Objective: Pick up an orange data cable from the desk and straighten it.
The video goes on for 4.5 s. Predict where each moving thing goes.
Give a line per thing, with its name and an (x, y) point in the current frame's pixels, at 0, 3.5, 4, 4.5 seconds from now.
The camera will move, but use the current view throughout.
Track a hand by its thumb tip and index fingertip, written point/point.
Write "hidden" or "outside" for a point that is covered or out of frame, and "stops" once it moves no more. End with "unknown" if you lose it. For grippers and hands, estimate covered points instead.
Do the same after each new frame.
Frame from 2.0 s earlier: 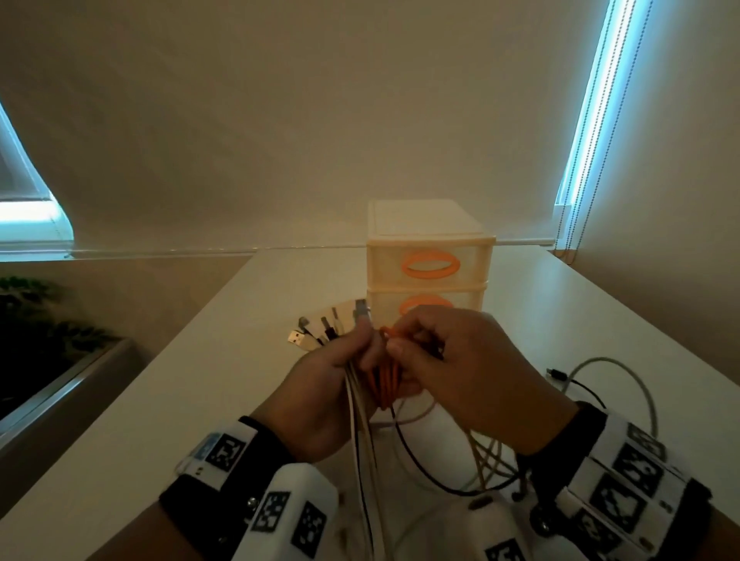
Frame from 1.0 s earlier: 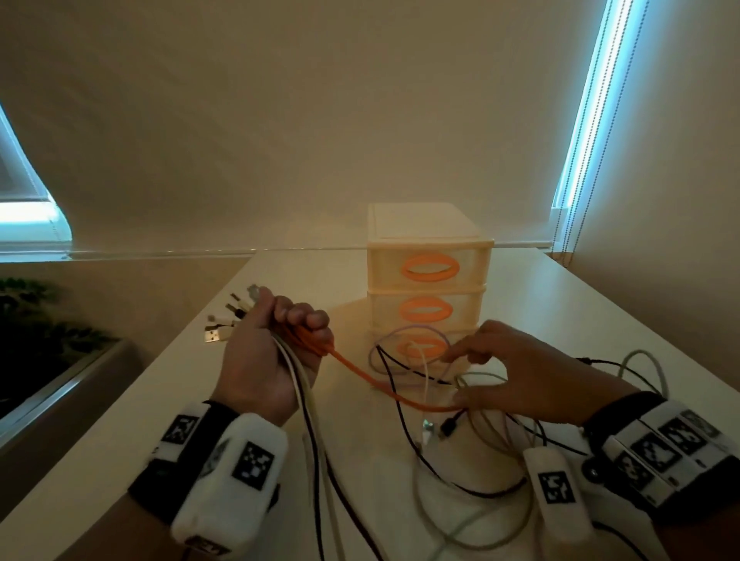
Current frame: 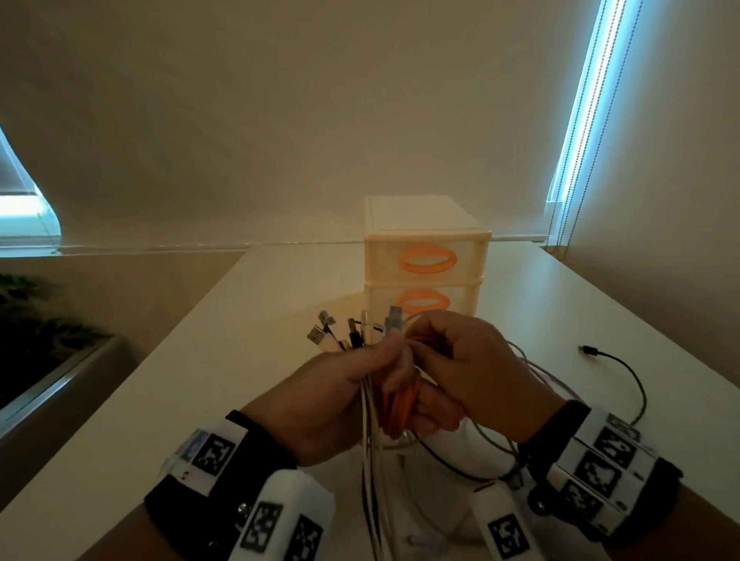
orange data cable: (401, 405) (433, 419) (383, 419) (406, 450)
bundle of black and white cables: (368, 393) (307, 377) (287, 360) (357, 406)
left hand: (398, 328)/(389, 384) (292, 281)/(323, 315) (268, 270)/(299, 304) (382, 314)/(398, 384)

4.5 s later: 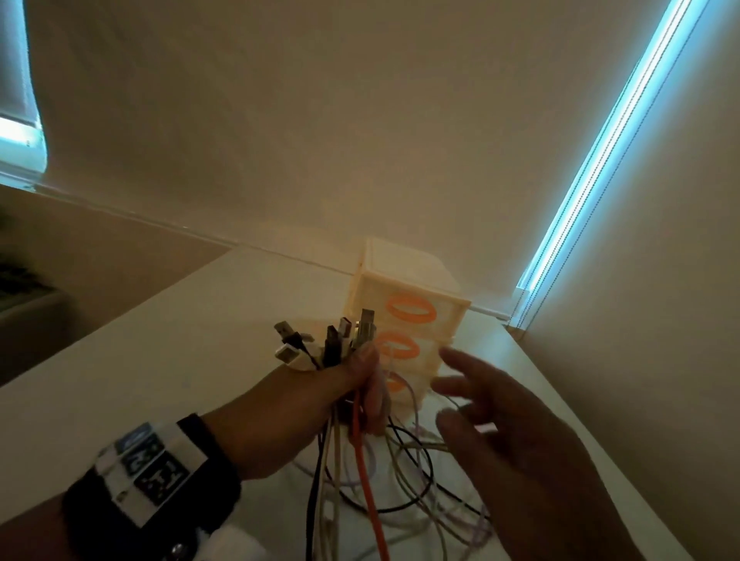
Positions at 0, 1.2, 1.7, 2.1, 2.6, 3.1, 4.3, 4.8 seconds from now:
orange data cable: (364, 474) (321, 402) hidden hidden hidden hidden outside hidden
bundle of black and white cables: (330, 422) (308, 387) hidden hidden hidden hidden (374, 423) hidden
left hand: (373, 345)/(370, 412) (314, 293)/(305, 350) unknown
right hand: (416, 410)/(420, 345) (338, 412)/(315, 451) unknown

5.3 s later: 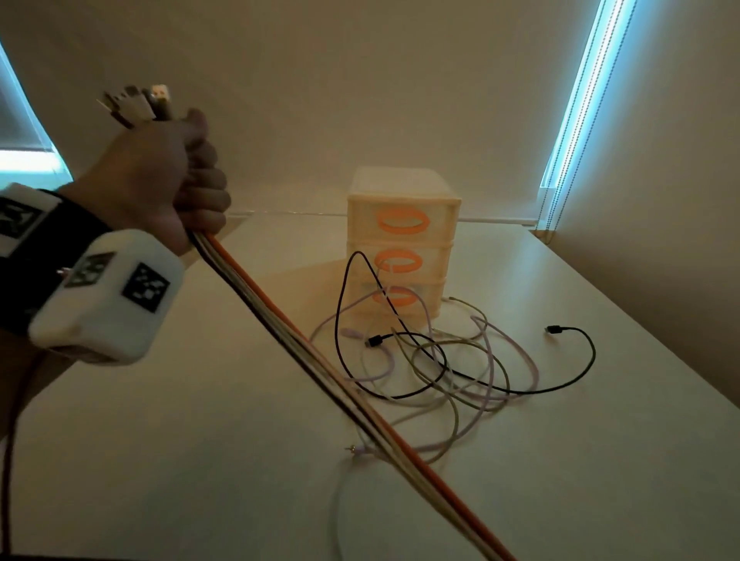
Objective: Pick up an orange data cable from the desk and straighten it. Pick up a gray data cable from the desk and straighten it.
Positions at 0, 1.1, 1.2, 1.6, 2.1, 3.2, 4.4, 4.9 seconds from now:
orange data cable: hidden hidden hidden (273, 391) (287, 415) (323, 380) (320, 373) (317, 366)
gray data cable: (451, 382) (451, 382) (451, 382) (451, 382) (411, 424) (437, 332) (338, 315) (355, 286)
bundle of black and white cables: hidden hidden hidden (248, 312) (281, 368) (308, 347) (299, 339) (295, 331)
black data cable: (446, 369) (446, 369) (446, 369) (446, 369) (446, 369) (450, 335) (439, 331) (412, 374)
lilac data cable: (428, 318) (428, 318) (428, 318) (428, 318) (428, 318) (441, 317) (400, 300) (398, 353)

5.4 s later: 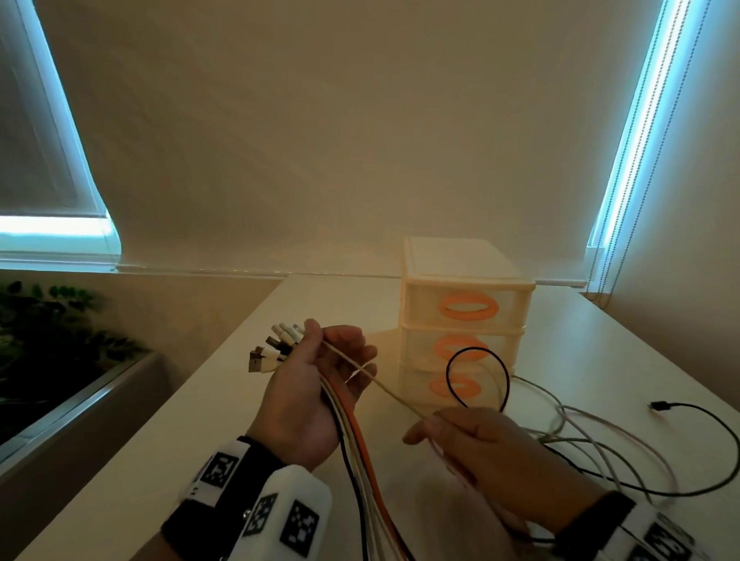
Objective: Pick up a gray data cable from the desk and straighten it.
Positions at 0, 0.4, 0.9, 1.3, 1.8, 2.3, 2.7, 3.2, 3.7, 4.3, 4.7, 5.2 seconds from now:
orange data cable: (365, 457) (358, 471) (373, 460) (371, 479) (342, 462) (384, 468) (375, 457) (369, 461) (402, 474) (364, 455) (369, 492) (416, 516)
gray data cable: (399, 400) (424, 398) (391, 409) (399, 426) (402, 391) (392, 414) (395, 426) (404, 429) (422, 414) (401, 389) (413, 402) (440, 405)
bundle of black and white cables: (336, 416) (344, 425) (348, 416) (346, 429) (320, 414) (359, 424) (354, 419) (346, 417) (382, 437) (343, 424) (349, 437) (398, 472)
black data cable: (543, 442) (558, 460) (548, 444) (548, 444) (563, 404) (602, 448) (602, 448) (602, 448) (602, 448) (508, 489) (499, 490) (505, 503)
lilac data cable: (567, 414) (474, 428) (478, 384) (478, 384) (475, 376) (519, 412) (519, 412) (519, 412) (519, 391) (505, 382) (538, 338) (541, 334)
left hand: (314, 318)/(359, 339) (371, 330)/(357, 387) (335, 320)/(353, 364) (342, 326)/(343, 366) (302, 311)/(306, 348) (342, 321)/(362, 369) (339, 324)/(356, 360) (345, 316)/(353, 358) (391, 345)/(398, 400) (316, 319)/(344, 348) (344, 326)/(352, 368) (443, 393)/(416, 456)
right hand: (426, 419)/(410, 446) (457, 360)/(462, 386) (414, 430)/(412, 454) (426, 437)/(425, 458) (469, 409)/(461, 415) (411, 435)/(404, 454) (417, 445)/(404, 461) (425, 440)/(440, 470) (422, 427)/(398, 414) (443, 418)/(445, 445) (449, 381)/(448, 410) (437, 387)/(443, 407)

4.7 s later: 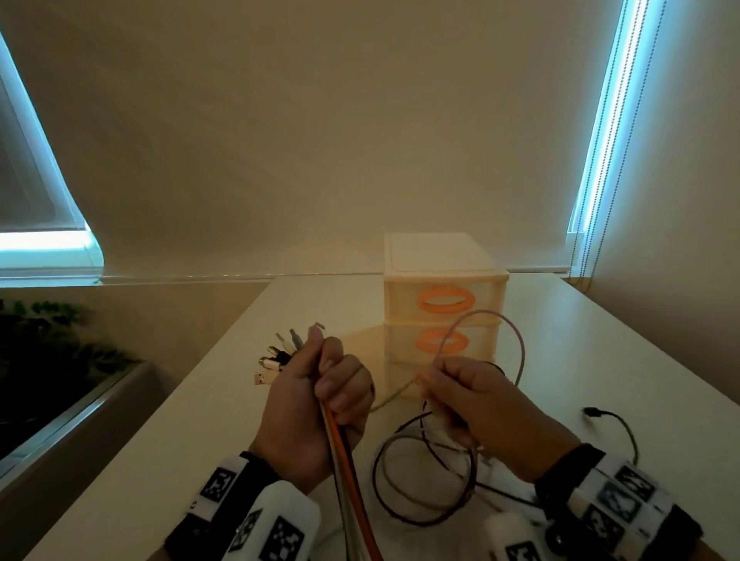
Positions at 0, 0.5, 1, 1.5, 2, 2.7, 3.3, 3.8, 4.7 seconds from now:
orange data cable: (351, 486) (395, 505) (370, 459) (333, 467) (339, 472) (382, 497) (357, 465) (336, 475) (349, 473)
gray data cable: (393, 396) (418, 397) (374, 395) (385, 408) (366, 419) (421, 386) (371, 402) (371, 404) (361, 420)
bundle of black and white cables: (331, 434) (377, 464) (345, 425) (306, 415) (311, 420) (364, 445) (333, 424) (310, 417) (327, 421)
black data cable: (468, 474) (473, 486) (455, 389) (448, 369) (492, 389) (533, 359) (477, 405) (435, 402) (540, 372)
lilac data cable: (509, 326) (510, 322) (501, 349) (516, 344) (523, 377) (545, 354) (534, 378) (469, 430) (548, 425)
left hand: (323, 326)/(331, 367) (418, 385)/(394, 448) (331, 328)/(354, 373) (284, 312)/(290, 349) (284, 310)/(291, 350) (401, 363)/(388, 428) (316, 326)/(333, 366) (294, 316)/(295, 360) (306, 317)/(312, 361)
right hand: (428, 373)/(429, 402) (416, 380)/(422, 399) (393, 447)/(391, 445) (444, 448)/(457, 435) (382, 449)/(382, 464) (430, 373)/(441, 386) (409, 432)/(408, 422) (493, 370)/(494, 380) (365, 429)/(365, 396)

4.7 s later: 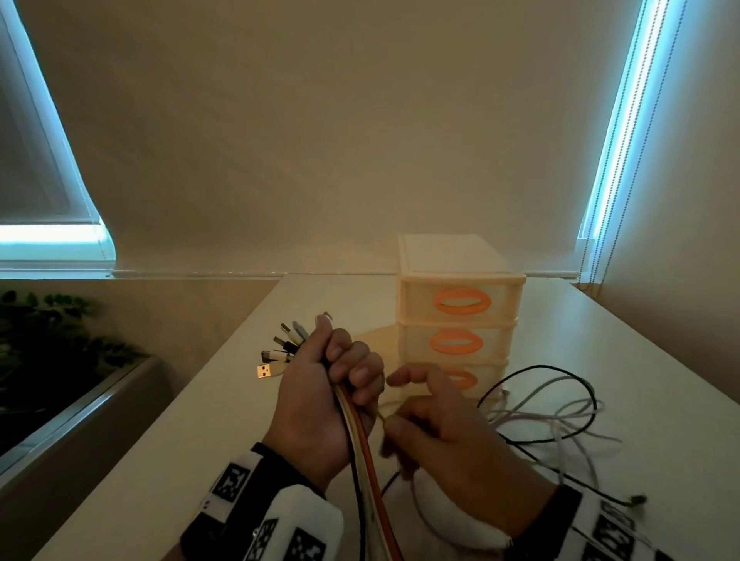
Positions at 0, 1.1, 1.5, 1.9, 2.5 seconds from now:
orange data cable: (369, 468) (347, 453) (398, 470) (375, 465) (325, 454)
gray data cable: (380, 416) (389, 394) (421, 356) (402, 411) (350, 404)
bundle of black and white cables: (347, 416) (322, 400) (377, 430) (351, 424) (301, 408)
left hand: (326, 314)/(334, 357) (307, 298)/(327, 323) (402, 342)/(402, 406) (341, 323)/(348, 368) (282, 305)/(287, 346)
right hand: (384, 425)/(384, 393) (418, 407)/(428, 441) (434, 370)/(434, 391) (416, 418)/(424, 435) (502, 425)/(500, 415)

